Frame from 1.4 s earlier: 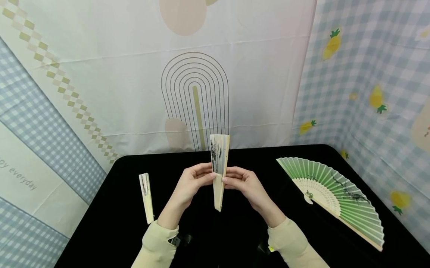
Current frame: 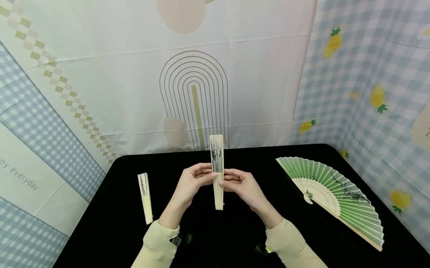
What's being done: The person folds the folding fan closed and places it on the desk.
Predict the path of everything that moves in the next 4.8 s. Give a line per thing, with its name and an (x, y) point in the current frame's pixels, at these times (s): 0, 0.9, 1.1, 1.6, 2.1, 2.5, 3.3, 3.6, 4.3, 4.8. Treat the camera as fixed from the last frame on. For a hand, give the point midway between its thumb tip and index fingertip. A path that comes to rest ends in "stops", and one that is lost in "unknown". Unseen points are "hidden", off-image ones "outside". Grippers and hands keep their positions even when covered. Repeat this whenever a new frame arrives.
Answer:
white floral folding fan: (218, 170) (212, 167) (210, 170) (208, 176) stops
left hand: (217, 169) (211, 163) (209, 166) (207, 172) (206, 175) (206, 176) (206, 174) (209, 169) (240, 162) (265, 164)
right hand: (221, 176) (215, 169) (213, 172) (210, 177) (210, 179) (210, 180) (212, 179) (225, 176) (290, 175) (317, 190)

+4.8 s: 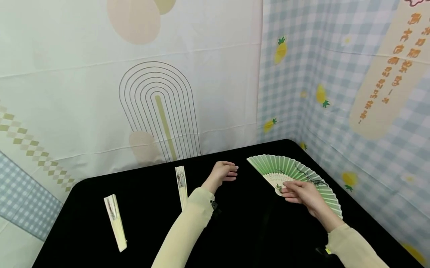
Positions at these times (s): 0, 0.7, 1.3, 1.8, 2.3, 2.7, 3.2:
green folding fan: (297, 177) (297, 177) (297, 177) (296, 181) (298, 182) (293, 174) (278, 155)
left hand: (238, 166) (252, 172) (256, 174) (258, 177) (260, 180) (262, 175) (252, 159)
right hand: (286, 183) (289, 194) (291, 196) (295, 197) (297, 192) (292, 185) (282, 174)

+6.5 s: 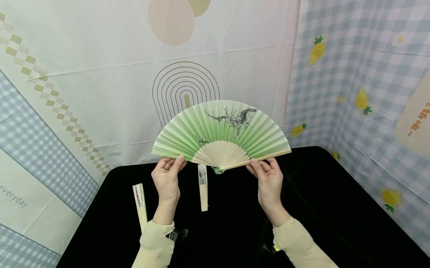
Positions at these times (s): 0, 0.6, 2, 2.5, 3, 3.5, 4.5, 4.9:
green folding fan: (220, 134) (222, 139) (219, 149) (219, 151) (218, 154) (218, 156) (219, 157) (219, 160)
left hand: (183, 156) (187, 157) (188, 162) (189, 164) (190, 165) (191, 165) (193, 165) (195, 166)
right hand: (256, 158) (256, 159) (249, 164) (247, 166) (247, 170) (244, 169) stops

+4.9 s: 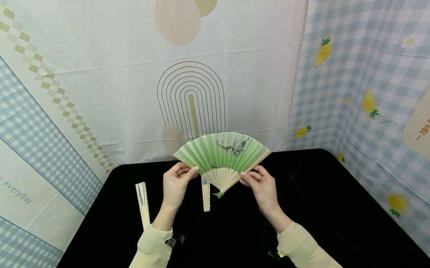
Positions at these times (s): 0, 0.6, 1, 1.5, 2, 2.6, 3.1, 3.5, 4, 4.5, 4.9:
green folding fan: (222, 161) (222, 165) (221, 167) (221, 169) (222, 171) (220, 173) (220, 177) (219, 177) (219, 180) (221, 177) (221, 173)
left hand: (198, 167) (201, 170) (203, 172) (205, 173) (206, 175) (207, 176) (210, 178) (210, 179) (210, 181) (212, 177) (212, 173)
right hand: (245, 171) (243, 173) (241, 175) (239, 176) (237, 178) (234, 180) (232, 182) (231, 183) (229, 184) (232, 182) (231, 179)

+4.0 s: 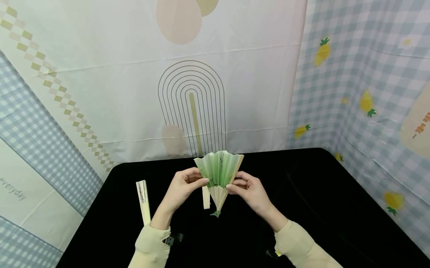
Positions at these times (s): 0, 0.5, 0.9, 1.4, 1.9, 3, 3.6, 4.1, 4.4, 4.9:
left hand: (209, 179) (212, 174) (212, 171) (211, 170) (213, 172) (214, 175) stops

